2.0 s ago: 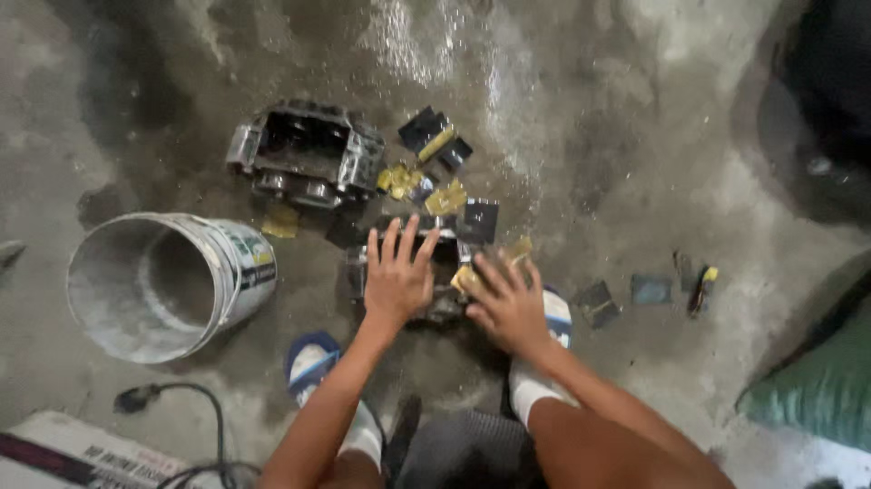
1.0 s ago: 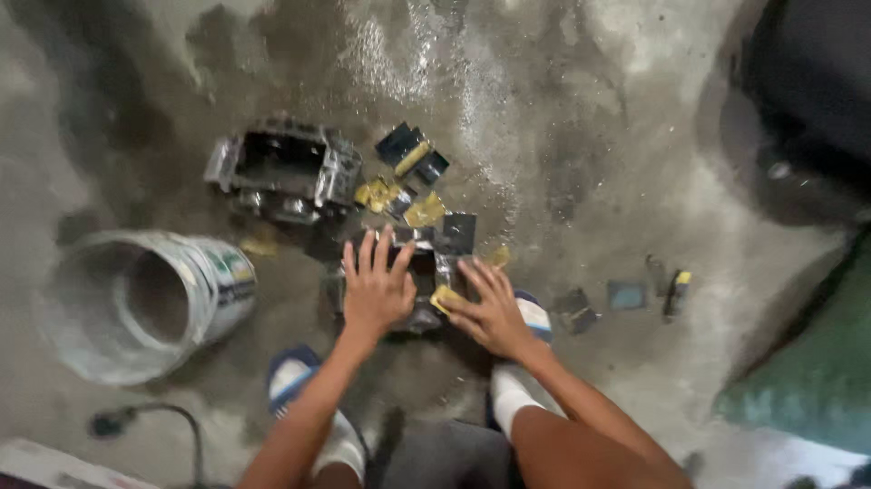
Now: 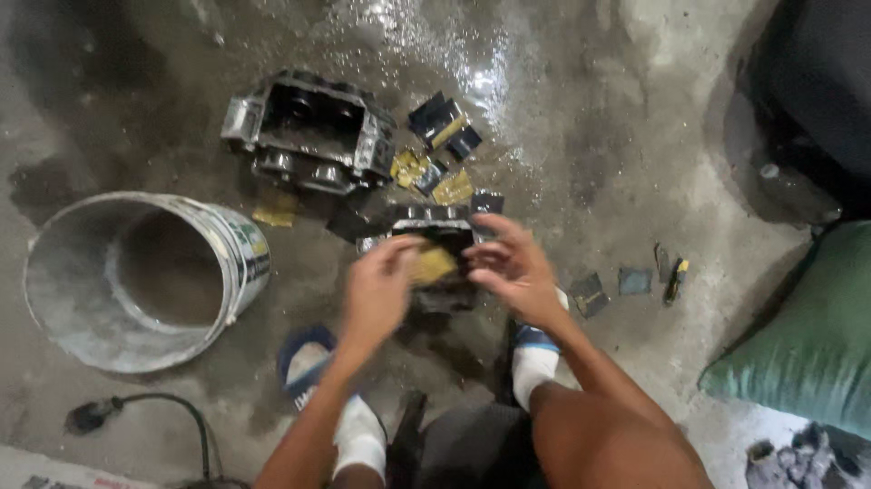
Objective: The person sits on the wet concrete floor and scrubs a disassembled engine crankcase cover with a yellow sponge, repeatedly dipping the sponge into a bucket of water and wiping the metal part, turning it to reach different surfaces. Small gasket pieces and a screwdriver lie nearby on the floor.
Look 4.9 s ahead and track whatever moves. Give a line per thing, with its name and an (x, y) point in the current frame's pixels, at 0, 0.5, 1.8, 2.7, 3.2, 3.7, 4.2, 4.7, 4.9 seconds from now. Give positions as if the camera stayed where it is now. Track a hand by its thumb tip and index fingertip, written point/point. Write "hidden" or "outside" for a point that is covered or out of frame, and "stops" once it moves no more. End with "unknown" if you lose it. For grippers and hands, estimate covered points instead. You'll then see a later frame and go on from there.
dark metal caliper-shaped housing: (425, 255) (425, 255) (407, 256) (393, 250) (398, 254) (394, 259) (398, 252) (403, 245) (405, 242)
yellow and black scrubbing piece: (433, 265) hidden (454, 277) (455, 217) (460, 227) (452, 237) (445, 224) (438, 211) (435, 206)
left hand: (405, 256)/(412, 246) (188, 298)/(189, 282) (423, 279)/(422, 258) (427, 265)/(422, 255) (429, 266)/(426, 253) (421, 270)/(417, 259) unknown
right hand: (485, 270)/(494, 230) (524, 266)/(524, 246) (456, 273)/(467, 281) (453, 247)/(452, 220) (454, 259)/(459, 227) (450, 273)/(455, 249) unknown

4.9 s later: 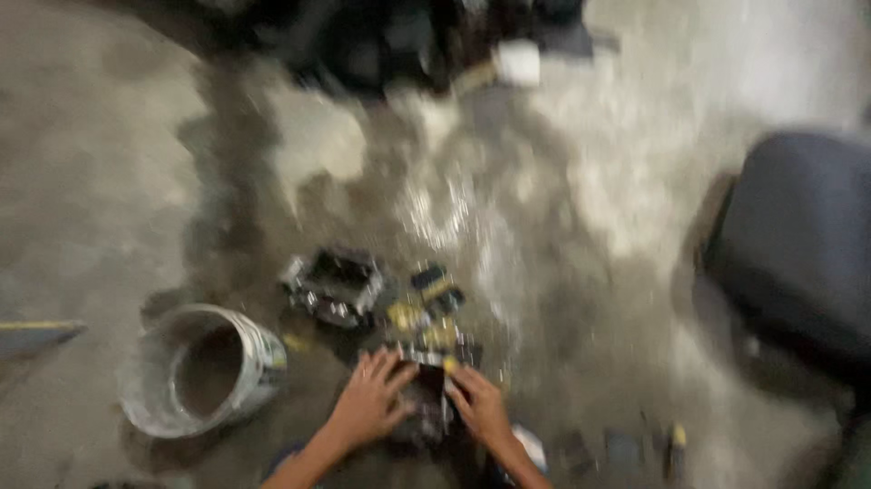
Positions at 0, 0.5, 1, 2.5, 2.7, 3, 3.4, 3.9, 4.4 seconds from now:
dark metal caliper-shaped housing: (415, 394) (411, 423) (407, 422) (418, 425) (423, 422) (408, 425) (408, 425) (408, 425) (409, 435)
yellow and black scrubbing piece: (450, 365) (448, 409) (444, 387) (465, 421) (462, 433) (457, 437) (319, 467) (342, 447) (362, 430)
left hand: (408, 419)/(410, 378) (407, 443)/(401, 397) (413, 441)/(408, 399) (411, 436)/(412, 408) (402, 440)/(399, 412) (367, 436)/(365, 414) outside/(308, 469) (196, 441)/(185, 445) (355, 425)/(351, 415)
right hand: (456, 400)/(458, 383) (442, 447)/(448, 414) (450, 434)/(450, 402) (479, 472)/(470, 442) (470, 464)/(463, 435) (462, 466)/(462, 443) outside/(413, 462) (469, 452)/(480, 420) (443, 453)/(453, 429)

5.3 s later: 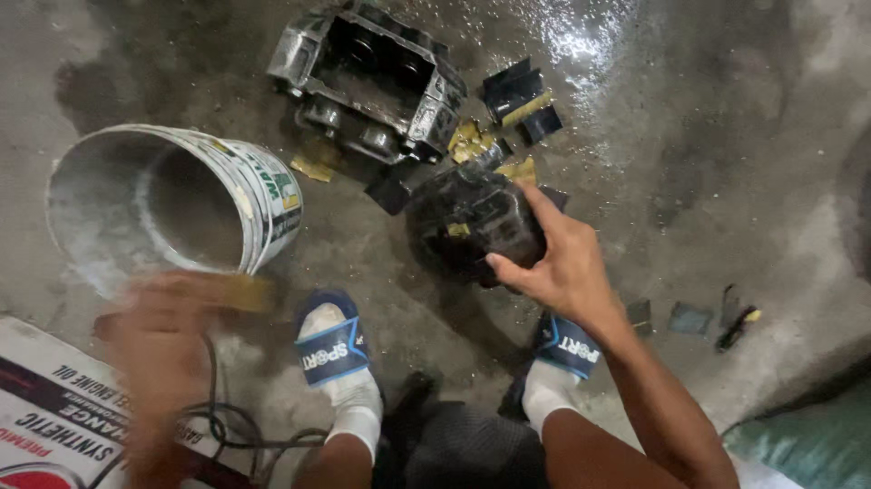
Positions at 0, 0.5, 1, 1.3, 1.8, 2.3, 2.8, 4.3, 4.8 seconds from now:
dark metal caliper-shaped housing: (476, 224) (460, 234) (461, 239) (465, 244) (454, 241) (462, 242) (495, 222) (531, 274) (460, 223)
yellow and black scrubbing piece: (242, 292) (356, 258) (439, 234) (439, 245) (438, 263) (437, 255) hidden (457, 229) (389, 243)
left hand: (198, 283)/(201, 269) (218, 199)/(220, 197) (444, 227)/(418, 211) (444, 225)/(421, 210) (425, 254)/(422, 244) (444, 253)/(432, 248) (444, 244)/(443, 238) (441, 214)/(444, 219) (373, 229)/(378, 227)
right hand: (493, 256)/(518, 178) (480, 277)/(512, 195) (488, 267)/(527, 188) (485, 268)/(527, 191) (478, 280)/(517, 193) (494, 267)/(532, 185) (525, 226)/(569, 153) (554, 307)/(594, 249) (499, 184)/(522, 156)

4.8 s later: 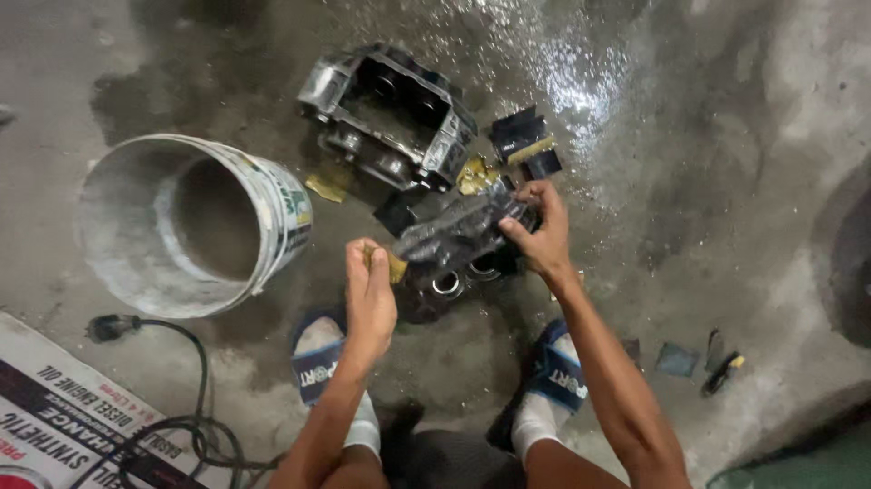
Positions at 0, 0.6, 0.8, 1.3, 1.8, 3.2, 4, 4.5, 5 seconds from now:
dark metal caliper-shaped housing: (460, 251) (454, 226) (453, 222) (453, 222) (453, 222) (468, 226) (473, 214) (455, 210) (455, 210)
yellow and black scrubbing piece: (389, 265) (361, 244) (443, 265) (386, 269) (327, 274) hidden hidden hidden hidden
left hand: (376, 250)/(380, 249) (375, 237)/(371, 233) (411, 266)/(406, 256) (147, 339)/(125, 327) (274, 345)/(277, 326) (433, 229)/(425, 194) (438, 222)/(434, 190) (328, 195)/(330, 173) (289, 136)/(282, 144)
right hand: (500, 217)/(523, 192) (508, 180)/(525, 144) (468, 277)/(468, 213) (231, 222)/(225, 223) (314, 250)/(320, 237) (394, 308)/(418, 251) (398, 309)/(421, 243) (406, 290)/(428, 235) (394, 265)/(427, 214)

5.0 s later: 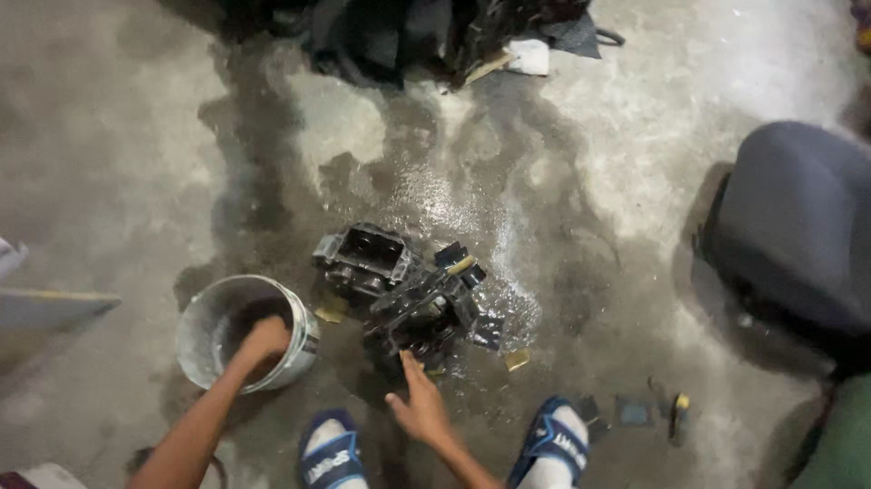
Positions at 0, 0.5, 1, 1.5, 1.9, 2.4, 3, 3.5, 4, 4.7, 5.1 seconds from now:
left hand: (302, 301)/(297, 309) (405, 323)/(400, 331) (394, 363)/(425, 293) (390, 374)/(429, 301) stops
right hand: (384, 387)/(405, 340) (366, 385)/(392, 327) (378, 396)/(398, 338) (384, 399)/(406, 339) (390, 399)/(409, 346) (396, 394)/(406, 341) (397, 393)/(404, 339) (386, 393)/(398, 339) (392, 415)/(403, 359) (377, 390)/(401, 336) (385, 389)/(405, 348)

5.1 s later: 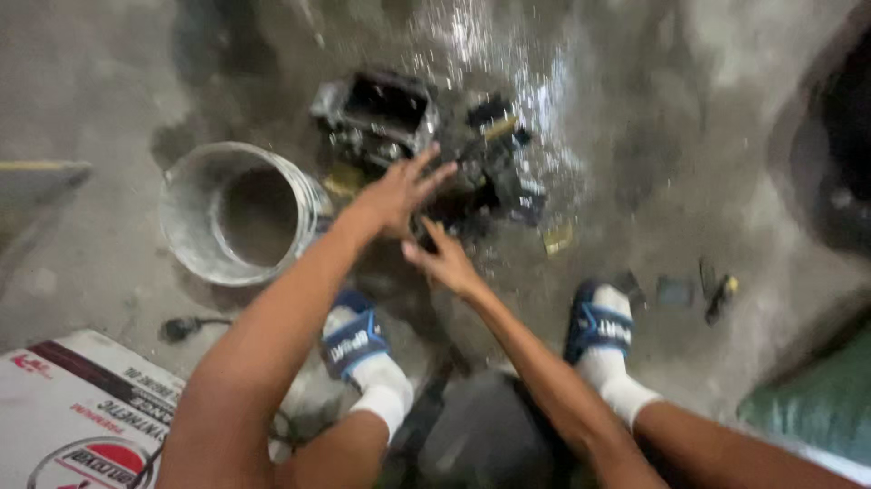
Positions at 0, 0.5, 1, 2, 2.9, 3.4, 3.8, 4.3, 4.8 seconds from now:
dark metal caliper-shaped housing: (460, 187) (458, 186) (457, 181) (459, 190) (452, 208) stops
yellow and black scrubbing piece: (427, 224) hidden hidden hidden (498, 237) (404, 280) hidden hidden hidden
left hand: (408, 249)/(454, 164) (406, 244)/(453, 158) (412, 239)/(460, 155) (403, 251)/(446, 162) (208, 299)/(211, 284) (316, 263)/(329, 273) (217, 241)/(232, 246) (220, 283)/(217, 281) (310, 288)/(325, 292)
right hand: (406, 262)/(426, 217) (404, 266)/(426, 219) (406, 250)/(428, 209) (431, 263)/(427, 237) (503, 236)/(492, 235) (409, 272)/(403, 253) (391, 286)/(384, 249) (451, 271)/(434, 261) (453, 271)/(439, 239)

